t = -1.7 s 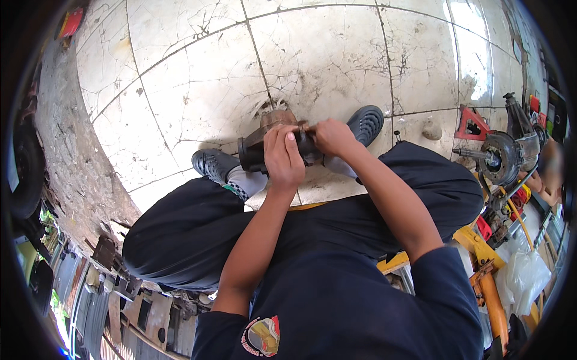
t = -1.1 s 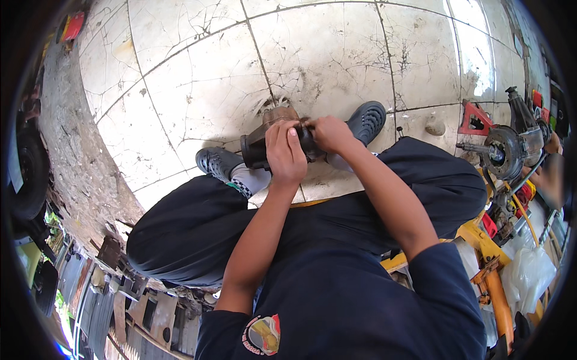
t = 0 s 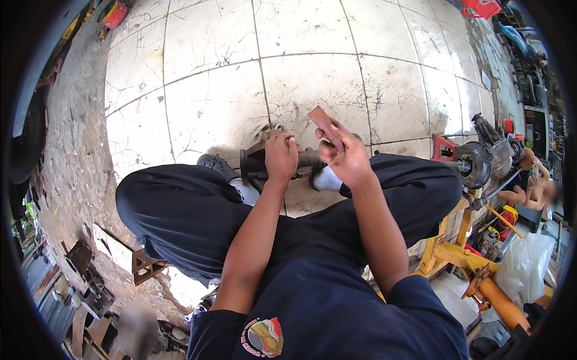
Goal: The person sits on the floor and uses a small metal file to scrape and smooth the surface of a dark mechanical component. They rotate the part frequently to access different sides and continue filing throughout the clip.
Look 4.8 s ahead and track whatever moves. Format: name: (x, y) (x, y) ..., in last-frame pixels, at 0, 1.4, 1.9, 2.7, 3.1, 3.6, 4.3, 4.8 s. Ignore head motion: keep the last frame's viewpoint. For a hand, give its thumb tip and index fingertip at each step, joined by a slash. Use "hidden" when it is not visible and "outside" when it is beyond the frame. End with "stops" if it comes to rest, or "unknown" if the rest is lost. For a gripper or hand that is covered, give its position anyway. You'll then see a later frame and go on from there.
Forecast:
small flat brown file: (325, 126) (296, 149) (295, 151) (294, 154) (297, 150) (290, 158) (297, 149) (296, 148)
left hand: (291, 138)/(289, 136) (292, 141)/(290, 143) (287, 147)/(289, 143) (282, 142)/(285, 134) (279, 138)/(287, 135) (277, 132)/(290, 134) stops
right hand: (333, 126)/(320, 117) (300, 158)/(298, 155) (298, 155)/(296, 156) (295, 164)/(293, 157) (301, 164)/(300, 151) (294, 172)/(292, 156) (304, 163)/(302, 153) (306, 162)/(300, 149)

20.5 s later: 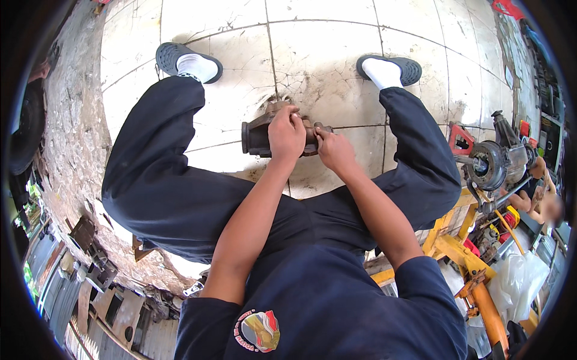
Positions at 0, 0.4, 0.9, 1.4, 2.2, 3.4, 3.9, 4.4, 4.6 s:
small flat brown file: (316, 130) (312, 125) (304, 131) (303, 134) (302, 130) (335, 119) (332, 131) (314, 103) (292, 108)
left hand: (294, 113)/(296, 109) (294, 112)/(296, 107) (278, 108)/(291, 104) (285, 105)/(293, 106) (285, 105)/(292, 106) (313, 107)/(313, 95) (326, 121)/(327, 110) (281, 104)/(280, 102) (278, 103)/(275, 101)
right hand: (318, 134)/(317, 132) (315, 131)/(314, 128) (306, 139)/(304, 129) (304, 145)/(304, 131) (303, 140)/(303, 127) (343, 119)/(329, 114) (339, 136)/(326, 135) (316, 107)/(318, 98) (296, 110)/(295, 107)

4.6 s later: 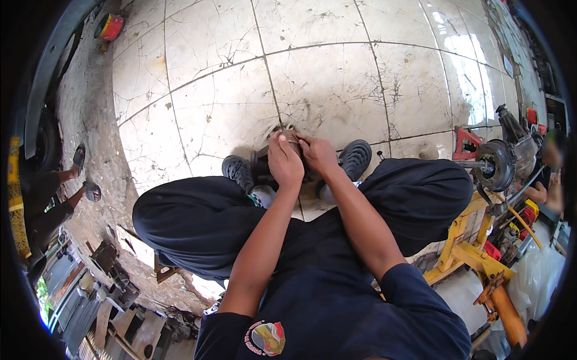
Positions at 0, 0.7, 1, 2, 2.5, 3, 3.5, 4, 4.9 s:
small flat brown file: (297, 138) (298, 136) (296, 136) (297, 138) (292, 134) (289, 135) (294, 148) (304, 151) (298, 146)
left hand: (281, 136)/(279, 134) (282, 143)/(280, 137) (284, 143)/(279, 136) (279, 136)/(281, 133) (281, 142)/(275, 138) (263, 139)/(266, 138) (271, 140)/(274, 140) (271, 140)/(278, 139) (263, 138)/(278, 134)
right hand: (301, 140)/(299, 136) (300, 138)/(299, 139) (299, 139)/(298, 140) (301, 140)/(300, 139) (294, 139)/(290, 133) (295, 140)/(293, 135) (299, 151)/(295, 145) (304, 154)/(303, 149) (304, 152)/(301, 142)

